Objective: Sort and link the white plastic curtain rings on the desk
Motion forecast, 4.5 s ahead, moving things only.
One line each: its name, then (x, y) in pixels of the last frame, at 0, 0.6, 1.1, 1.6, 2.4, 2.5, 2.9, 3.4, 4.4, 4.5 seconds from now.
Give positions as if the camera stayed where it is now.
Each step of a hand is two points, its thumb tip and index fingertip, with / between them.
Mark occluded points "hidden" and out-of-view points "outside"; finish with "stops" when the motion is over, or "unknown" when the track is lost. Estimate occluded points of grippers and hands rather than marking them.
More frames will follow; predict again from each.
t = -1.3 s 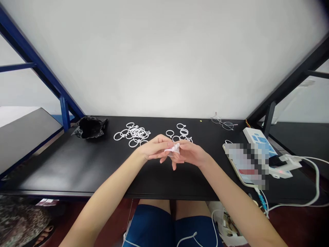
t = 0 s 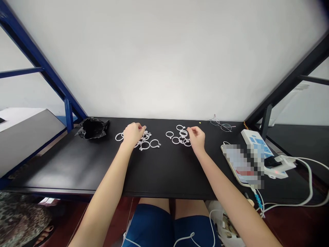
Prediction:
bunch of white curtain rings: hidden (182, 136) (182, 136) (186, 132) (182, 132) (179, 133) (176, 136) (174, 136) stops
left hand: (144, 127)/(142, 130) (166, 137)/(171, 136) (172, 137)/(176, 136) (172, 140)/(176, 139) (174, 138)/(177, 137) (174, 135)/(175, 132) (177, 138)/(174, 134) (176, 138)/(175, 133) (175, 135)/(174, 134) (174, 135)/(173, 134)
right hand: (188, 129)/(188, 131) (185, 136)/(180, 135) (182, 139)/(182, 139) (184, 132)/(184, 132) (181, 131)/(182, 134) (181, 130)/(182, 133) (175, 133)/(175, 137) (174, 135)/(174, 138) (177, 136)/(177, 136) (178, 134)/(178, 135)

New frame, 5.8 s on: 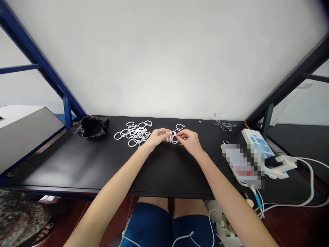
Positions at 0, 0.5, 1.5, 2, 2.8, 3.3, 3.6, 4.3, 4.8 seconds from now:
bunch of white curtain rings: (170, 137) (172, 143) (172, 138) (168, 140) (156, 132) (152, 132) (153, 130) hidden hidden
left hand: (173, 134)/(172, 133) (173, 143)/(175, 135) (169, 140)/(175, 135) (170, 139)/(167, 144) (156, 129)/(156, 134) (149, 130)/(151, 128) (147, 131)/(150, 127) (151, 126)/(154, 124) (147, 125)/(150, 124)
right hand: (176, 137)/(176, 138) (173, 144)/(172, 134) (169, 142)/(168, 144) (166, 143)/(163, 151) (179, 128)/(178, 131) (186, 126)/(185, 128) (178, 136)/(178, 134) (173, 140)/(175, 137) (171, 140)/(174, 137)

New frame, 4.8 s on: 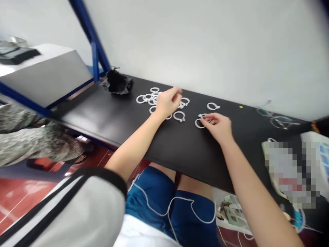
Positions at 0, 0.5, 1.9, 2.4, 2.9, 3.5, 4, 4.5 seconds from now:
bunch of white curtain rings: hidden (206, 121) (199, 106) (206, 109) (198, 106) (200, 108) stops
white plastic curtain ring: (212, 106) (212, 106) (212, 106) (212, 106) (211, 117) (204, 111) (203, 117) (205, 119)
white plastic curtain ring: hidden (221, 120) (212, 115) hidden hidden hidden hidden hidden
left hand: (178, 93)/(181, 94) (207, 129)/(209, 126) (204, 107)/(201, 110) (213, 114)/(210, 117) (205, 108)/(203, 111) (207, 112)/(204, 115) (208, 118)/(205, 115) (209, 120)/(207, 118)
right hand: (201, 120)/(203, 118) (220, 120)/(221, 117) (209, 117)/(209, 120) (207, 116)/(204, 117) (207, 119)/(208, 118) (208, 118)/(201, 118) (207, 119)/(202, 116) (206, 117)/(207, 118)

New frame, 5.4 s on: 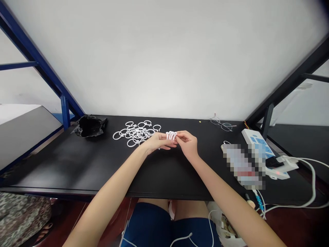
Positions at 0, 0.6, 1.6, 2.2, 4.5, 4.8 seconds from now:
bunch of white curtain rings: (171, 136) (176, 145) (180, 146) (177, 143) (161, 132) (159, 133)
left hand: (175, 142)/(177, 140) (179, 151)/(181, 154) (177, 149)/(176, 160) (173, 140)/(173, 149) (162, 132)/(161, 138) (162, 135)/(162, 140)
right hand: (176, 136)/(176, 137) (170, 142)/(174, 149) (170, 147)/(171, 157) (174, 141)/(172, 144) unknown

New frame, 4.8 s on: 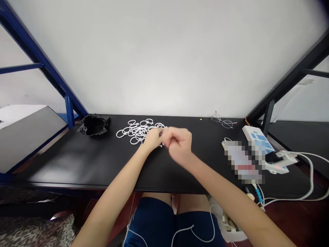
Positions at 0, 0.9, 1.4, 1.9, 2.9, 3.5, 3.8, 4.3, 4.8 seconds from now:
white plastic curtain ring: hidden hidden hidden (157, 142) (165, 132) stops
pile of white curtain rings: (138, 130) (138, 131) (146, 130) (144, 127) stops
left hand: (164, 132)/(163, 137) (140, 127)/(137, 124) (152, 128)/(146, 126) (158, 146)/(161, 146) (167, 135)/(166, 137) (168, 136)/(167, 130) (170, 138)/(171, 134) stops
right hand: (168, 144)/(168, 151) (176, 128)/(175, 133) (173, 131)/(173, 135) (169, 133)/(171, 137) (166, 133)/(167, 131) (168, 131)/(168, 133) (168, 130)/(169, 132) (170, 129)/(169, 130) (168, 132)/(167, 131)

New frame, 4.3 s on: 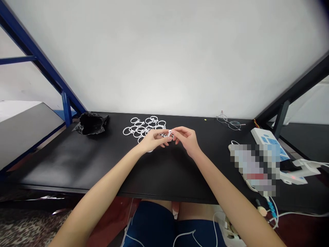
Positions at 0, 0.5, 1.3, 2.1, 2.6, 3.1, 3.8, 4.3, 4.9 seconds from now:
white plastic curtain ring: (171, 134) (170, 136) (171, 134) (170, 134) (192, 124) (188, 128) (194, 129) stops
white plastic curtain ring: (149, 149) (149, 149) (149, 149) (149, 149) (149, 149) (149, 149) (153, 154) (170, 148) (162, 130)
left hand: (172, 139)/(173, 134) (172, 141)/(174, 134) (171, 140)/(174, 137) (172, 139)/(174, 137) (163, 128)/(163, 123) (151, 143)/(156, 141) (154, 147)/(156, 148) (168, 140)/(170, 142) (161, 131)/(163, 128)
right hand: (173, 131)/(171, 132) (170, 134)/(170, 133) (170, 135)/(170, 136) (170, 134)/(171, 134) (196, 120)/(196, 122) (192, 127)/(192, 128) (198, 130)/(197, 129) (189, 125)/(188, 124) (168, 138)/(169, 133)

